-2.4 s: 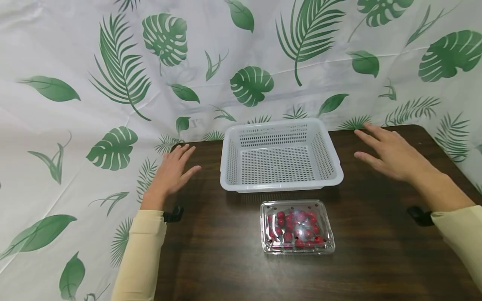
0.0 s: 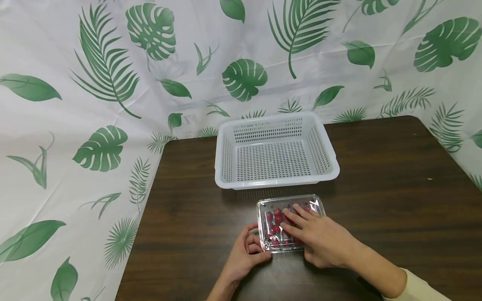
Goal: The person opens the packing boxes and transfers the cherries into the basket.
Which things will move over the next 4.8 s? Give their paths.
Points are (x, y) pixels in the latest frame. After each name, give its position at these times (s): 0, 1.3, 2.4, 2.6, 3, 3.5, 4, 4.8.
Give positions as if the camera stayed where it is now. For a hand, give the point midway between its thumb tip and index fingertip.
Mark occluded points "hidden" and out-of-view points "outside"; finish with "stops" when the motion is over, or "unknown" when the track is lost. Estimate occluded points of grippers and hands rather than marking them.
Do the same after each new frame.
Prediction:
clear plastic clamshell cherry box: (291, 223) (286, 222) (286, 226) (286, 227) (283, 232) (286, 235) (288, 236) (285, 229)
left hand: (268, 238) (267, 236) (267, 232) (267, 233) (262, 234) (260, 232) (256, 223) (254, 214)
right hand: (295, 236) (283, 237) (279, 234) (279, 232) (287, 227) (309, 218) (339, 208) (354, 215)

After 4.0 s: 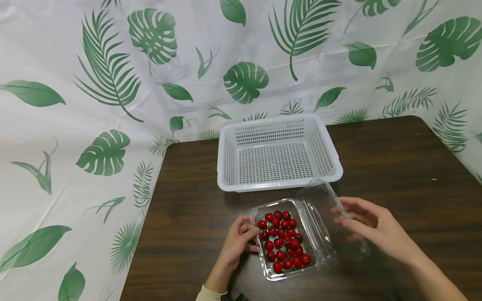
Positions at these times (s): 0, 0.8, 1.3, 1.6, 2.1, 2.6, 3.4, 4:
clear plastic clamshell cherry box: (291, 238) (289, 232) (287, 227) (287, 224) stops
left hand: (259, 226) (257, 216) (256, 211) (255, 208) (254, 205) (254, 205) (253, 205) (254, 216)
right hand: (343, 210) (358, 217) (353, 216) (350, 213) (347, 210) (346, 210) (355, 199) (296, 219)

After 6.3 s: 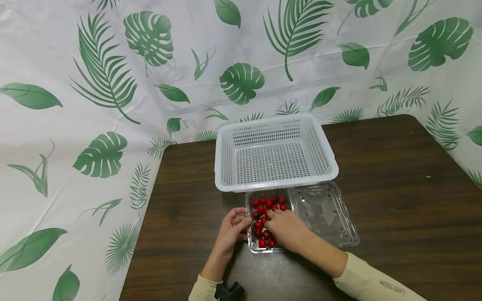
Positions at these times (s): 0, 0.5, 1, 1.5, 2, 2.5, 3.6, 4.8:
pair of red cherries: (271, 222) (271, 224) (275, 215) (290, 182) (302, 170) (299, 175) (297, 162) (297, 162)
right hand: (275, 230) (270, 228) (273, 217) (289, 185) (299, 169) (301, 168) (274, 230) (273, 230)

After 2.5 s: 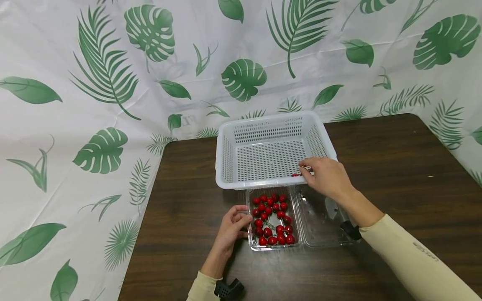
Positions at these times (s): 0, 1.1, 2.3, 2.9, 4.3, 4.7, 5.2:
pair of red cherries: (300, 173) (299, 160) stops
pair of red cherries: hidden (264, 227) (266, 223) (270, 217) (299, 163) (301, 167) (309, 171)
right hand: (302, 167) (275, 229) (274, 228) (277, 221) (309, 164) (311, 168) (311, 168)

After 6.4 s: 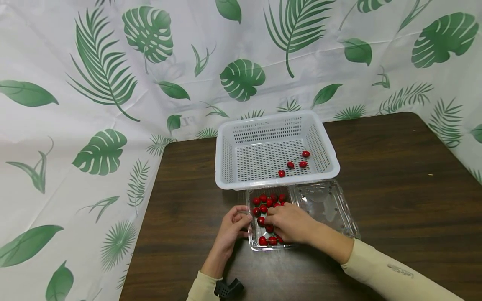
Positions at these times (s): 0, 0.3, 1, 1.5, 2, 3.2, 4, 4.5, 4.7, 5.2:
pair of red cherries: (265, 224) (264, 223) (265, 224) (264, 223) (264, 221) (291, 165) (298, 170) stops
right hand: (272, 227) (267, 229) (267, 230) (267, 230) (268, 228) (294, 173) (298, 170) (299, 168) (290, 174) (274, 220)

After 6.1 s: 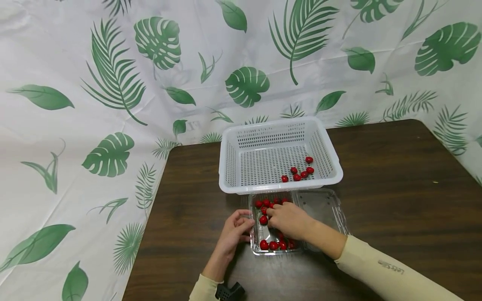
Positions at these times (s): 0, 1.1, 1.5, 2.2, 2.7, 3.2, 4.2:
red cherry: (271, 216) (269, 201) (279, 186) (303, 165) (304, 170) (302, 177) (302, 177)
right hand: (278, 230) (271, 208) (279, 191) (303, 167) (304, 170) (305, 170) (282, 232)

